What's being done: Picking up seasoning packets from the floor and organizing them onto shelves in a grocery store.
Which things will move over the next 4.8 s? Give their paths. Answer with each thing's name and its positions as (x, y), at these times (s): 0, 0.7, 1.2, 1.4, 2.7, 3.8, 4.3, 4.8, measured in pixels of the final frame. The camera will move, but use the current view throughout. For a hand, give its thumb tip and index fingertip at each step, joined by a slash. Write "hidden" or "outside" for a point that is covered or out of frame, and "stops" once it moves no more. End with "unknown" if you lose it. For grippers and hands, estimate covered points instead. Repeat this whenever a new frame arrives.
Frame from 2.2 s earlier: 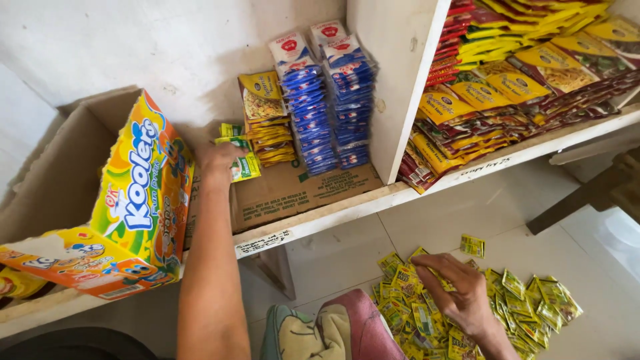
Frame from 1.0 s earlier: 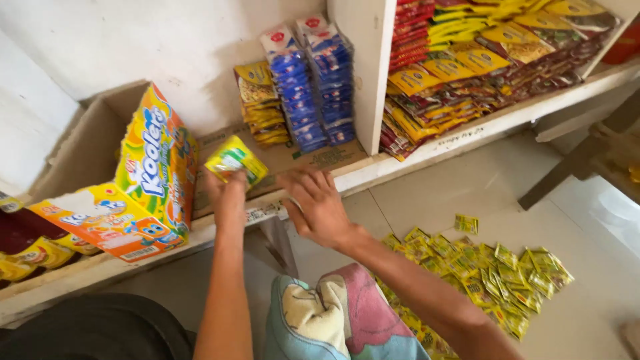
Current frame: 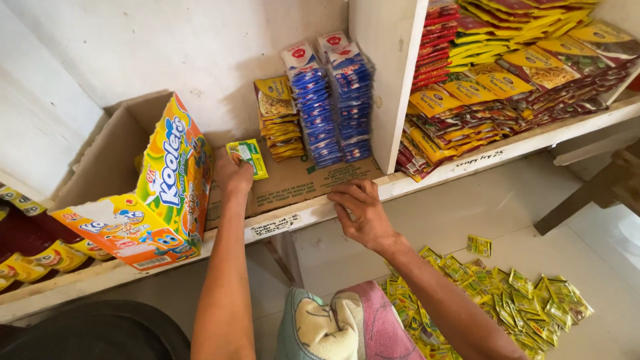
small bundle of yellow-green seasoning packets: (247, 159) (252, 152) (254, 146) stops
left hand: (243, 159)/(233, 148) (256, 169)/(251, 150) (256, 163)/(255, 144) (257, 163)/(252, 142) (253, 167)/(248, 139) (505, 338)/(537, 320) (405, 255)/(408, 237) (414, 259)/(417, 239)
right hand: (338, 207)/(330, 197) (336, 209)/(330, 196) (337, 209)/(330, 197) (336, 208)/(329, 197) (337, 205)/(330, 193) (474, 330)/(481, 318) (453, 324)/(483, 323) (449, 315)/(457, 318)

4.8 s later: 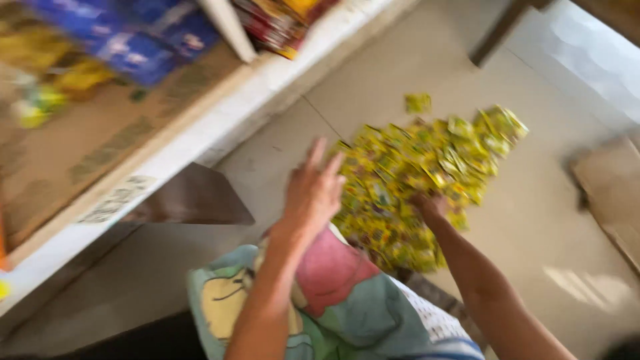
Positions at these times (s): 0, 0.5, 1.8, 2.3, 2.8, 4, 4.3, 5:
stack of yellow Knorr packets: hidden hidden (400, 166) (410, 173) (399, 166) (331, 170) (323, 165) (313, 154)
yellow-green Knorr packet: (379, 193) (379, 193) (379, 193) (379, 193) (379, 193) (388, 182) (399, 171) (321, 156)
left hand: (342, 179)/(339, 153) (335, 179)/(333, 155) (346, 184)/(345, 159) (347, 183)/(345, 159) (361, 179)/(346, 150) (327, 172)/(317, 157) (321, 161)/(314, 154) (324, 158)/(311, 147)
right hand: (409, 196)/(418, 195) (418, 185)/(426, 175) (411, 173)/(407, 166) (420, 174)/(419, 170) (409, 162)/(408, 161) (387, 194)/(388, 182) (406, 174)/(408, 167) (344, 163)/(343, 158)

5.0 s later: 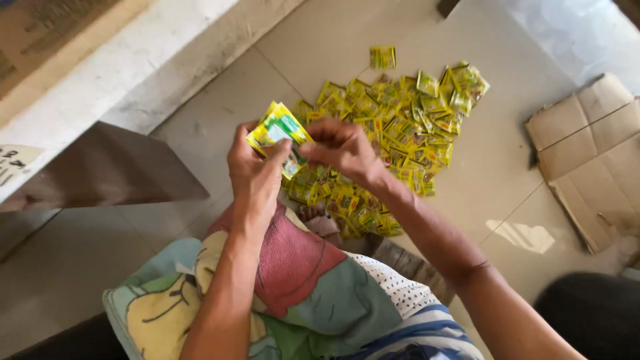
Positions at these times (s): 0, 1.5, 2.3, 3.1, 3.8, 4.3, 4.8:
stack of yellow Knorr packets: (277, 136) (259, 144) (263, 144) (272, 147) (290, 149) (285, 157) (264, 146)
yellow-green Knorr packet: hidden hidden hidden hidden (357, 144) (307, 141) (278, 144)
yellow-purple Knorr Gabi packet: hidden hidden hidden hidden (370, 137) (337, 135) (336, 131)
left hand: (289, 141)/(274, 127) (264, 143)/(250, 129) (269, 144)/(254, 131) (275, 145)/(262, 132) (290, 146)/(278, 135) (259, 141)/(270, 133) (268, 140)/(249, 129)
right hand: (312, 147)/(311, 141) (345, 196)/(335, 175) (359, 174)/(357, 160) (355, 179)/(342, 167) (372, 158)/(372, 135) (325, 164)/(330, 140) (338, 138)/(360, 96)

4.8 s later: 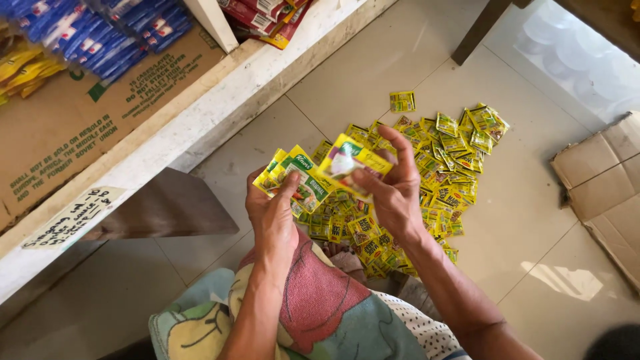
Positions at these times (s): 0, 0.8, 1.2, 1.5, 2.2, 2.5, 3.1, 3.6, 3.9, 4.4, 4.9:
stack of yellow Knorr packets: (291, 180) (282, 185) (282, 181) (286, 180) (293, 188) (299, 195) (299, 200) (296, 201) (295, 199) (301, 190) (299, 192)
yellow-purple Knorr Gabi packet: (353, 166) (282, 189) (282, 186) (286, 184) (294, 191) (303, 200) hidden hidden hidden hidden hidden
yellow-green Knorr Original packet: hidden hidden (350, 196) (350, 194) (360, 181) (359, 184) (312, 196) (305, 208) (305, 206) stops
left hand: (294, 174)/(278, 165) (284, 183)/(266, 169) (285, 178)/(269, 166) (288, 177)/(273, 165) (295, 184)/(280, 170) (300, 189)/(287, 173) (306, 202)/(291, 178) (293, 203)/(280, 179) (292, 198)/(280, 180) (301, 195)/(287, 172) (297, 197)/(283, 173)
right hand: (355, 172)/(373, 136) (352, 160)/(350, 159) (359, 197)/(362, 183) (359, 194)/(362, 186) (378, 192)/(373, 184) (379, 200)/(373, 186) (344, 210)/(344, 170) (355, 157)/(342, 136) (362, 173)/(362, 161) (342, 201)/(337, 183) (352, 201)/(355, 193)

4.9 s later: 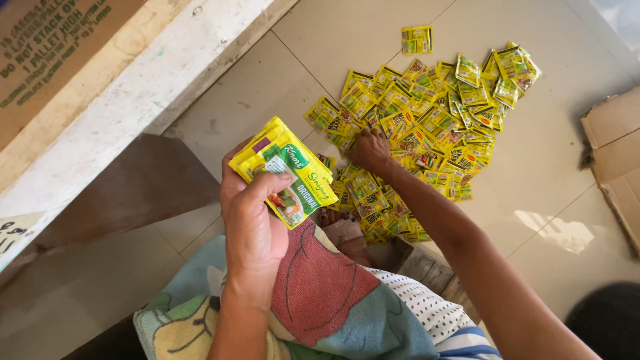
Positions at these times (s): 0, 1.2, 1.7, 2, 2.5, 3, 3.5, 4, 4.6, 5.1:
stack of yellow Knorr packets: (283, 171) (281, 172) (284, 171) (287, 171) (292, 172) (293, 172) (300, 174) (299, 187) (283, 175) (301, 168)
yellow-green Knorr Original packet: (293, 182) (290, 183) (293, 182) (294, 182) (298, 183) (301, 183) (308, 184) (308, 195) hidden hidden
yellow-purple Knorr Gabi packet: hidden hidden hidden hidden hidden hidden (369, 124) (366, 168) (305, 178) (311, 171)
left hand: (281, 179)/(262, 143) (277, 181)/(260, 143) (281, 179)/(265, 141) (285, 178)/(268, 140) (291, 179)/(274, 141) (291, 179)/(275, 142) (295, 179)/(280, 144) (300, 192)/(276, 154) (297, 178)/(272, 149) (307, 173)/(283, 138)
right hand: (351, 152)/(355, 143) (366, 144)/(356, 128) (371, 160)/(365, 152) (397, 125)/(401, 95) (377, 142)/(376, 146) (382, 125)/(409, 109) (376, 140)/(376, 132) (378, 176)/(362, 146) (319, 165)/(315, 151) (366, 156)/(383, 132)

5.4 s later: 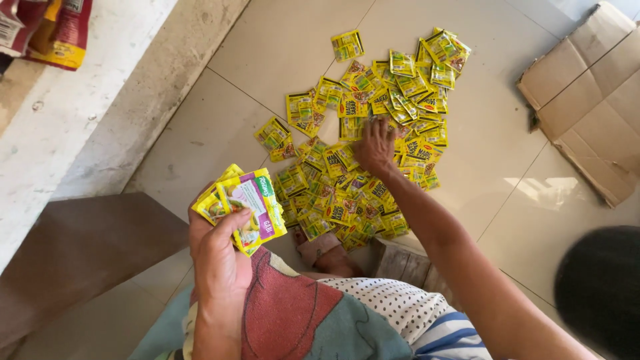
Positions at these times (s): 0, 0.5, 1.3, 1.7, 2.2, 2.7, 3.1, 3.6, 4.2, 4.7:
stack of yellow Knorr packets: (241, 208) (245, 203) (250, 206) (242, 217) (199, 251) (238, 239) (263, 228) (282, 224) (293, 232) (285, 227)
yellow-green Knorr packet: hidden hidden (344, 129) (323, 143) (237, 235) (270, 225) (276, 224) (300, 198) (323, 215) (340, 205)
left hand: (244, 211)/(221, 184) (248, 209)/(226, 181) (254, 211)/(231, 183) (248, 221)/(217, 191) (216, 257)/(177, 227) (233, 260)/(209, 215) (283, 249)/(234, 204) (272, 228)/(253, 212) (282, 227)/(272, 210) (272, 226)/(266, 212)
right hand: (350, 145)/(359, 125) (359, 148)/(357, 127) (344, 144)/(351, 139) (337, 151)/(344, 143) (248, 271)/(241, 230) (278, 234)/(273, 181) (284, 251)/(277, 212) (310, 226)/(298, 197) (314, 230)/(310, 197) (336, 206)/(333, 191)

